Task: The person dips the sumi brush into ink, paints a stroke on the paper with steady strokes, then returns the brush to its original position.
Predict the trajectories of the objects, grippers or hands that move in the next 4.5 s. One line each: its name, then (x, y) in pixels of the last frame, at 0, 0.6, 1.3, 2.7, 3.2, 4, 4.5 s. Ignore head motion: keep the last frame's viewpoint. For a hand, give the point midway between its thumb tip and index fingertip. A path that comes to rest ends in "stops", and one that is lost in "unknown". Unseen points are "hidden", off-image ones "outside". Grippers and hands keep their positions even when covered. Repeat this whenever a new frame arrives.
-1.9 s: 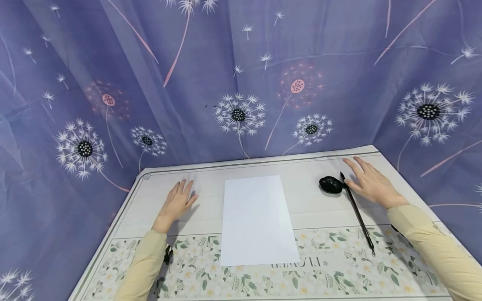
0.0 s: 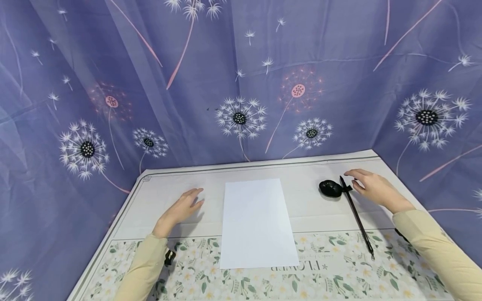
left hand: (204, 195) (208, 196) (214, 202) (225, 213) (228, 220) (229, 226) unknown
right hand: (351, 178) (354, 180) (354, 184) (350, 194) (351, 198) (353, 202) (353, 203)

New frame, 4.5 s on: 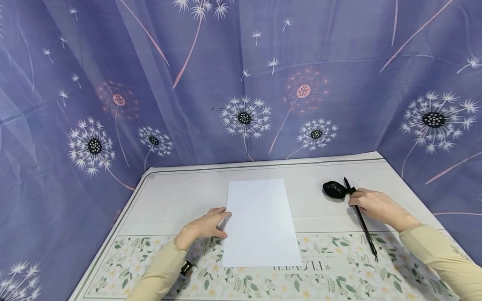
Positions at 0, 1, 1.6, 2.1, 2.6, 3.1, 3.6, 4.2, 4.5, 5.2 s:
dark sumi brush: (360, 217) (360, 216) (358, 216) (354, 212) (348, 205) (343, 196) (341, 194) (338, 189) (335, 185) (336, 178)
right hand: (357, 205) (358, 208) (356, 209) (356, 207) (354, 201) (348, 192) (348, 190) (345, 187) (343, 184) (341, 179)

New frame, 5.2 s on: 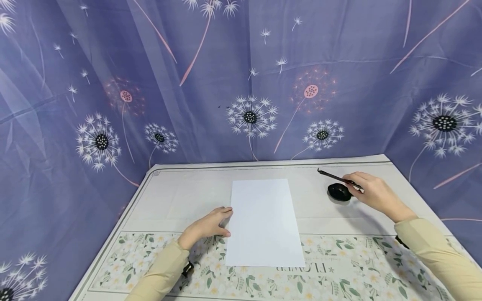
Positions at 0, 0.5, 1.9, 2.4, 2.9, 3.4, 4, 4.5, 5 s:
dark sumi brush: (343, 180) (346, 178) (352, 168) (353, 166) (353, 166) stops
right hand: (347, 181) (350, 181) (355, 173) (355, 172) (353, 174) (350, 177) (349, 177) (350, 174) (351, 173)

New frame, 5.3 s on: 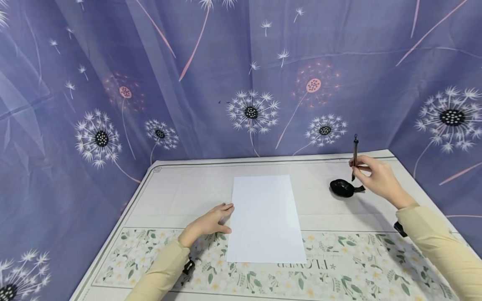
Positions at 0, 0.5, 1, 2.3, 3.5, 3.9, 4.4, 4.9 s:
dark sumi brush: (355, 160) (357, 153) (356, 152) (351, 150) (345, 150) (343, 150) (341, 149) (339, 148)
right hand: (355, 166) (354, 161) (352, 160) (346, 159) (340, 158) (338, 158) (336, 158) (334, 157)

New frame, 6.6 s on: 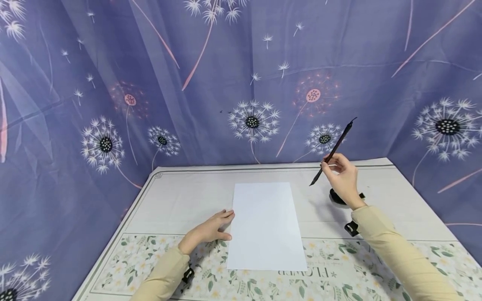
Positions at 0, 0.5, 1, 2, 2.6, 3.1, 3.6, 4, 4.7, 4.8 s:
dark sumi brush: (331, 154) (329, 154) (326, 155) (318, 159) (314, 158) (312, 159) (308, 160) (302, 162) (297, 165) (296, 166)
right hand: (326, 161) (324, 161) (320, 163) (313, 166) (310, 166) (308, 167) (304, 168) (299, 170) (292, 173) (291, 173)

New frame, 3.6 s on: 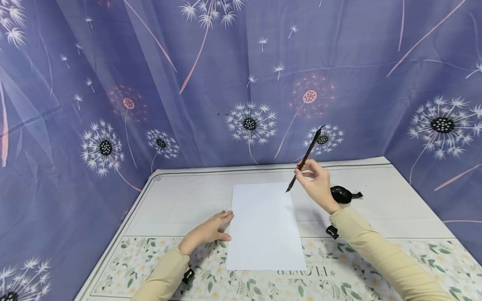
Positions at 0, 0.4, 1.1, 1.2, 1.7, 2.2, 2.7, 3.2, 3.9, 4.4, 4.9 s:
dark sumi brush: (304, 160) (299, 162) (293, 165) (292, 166) (289, 167) (285, 168) (282, 170) (279, 172) (273, 177) (268, 179) (263, 182)
right hand: (300, 168) (295, 170) (289, 173) (288, 173) (285, 175) (282, 177) (279, 178) (276, 181) (270, 184) (266, 188) (262, 191)

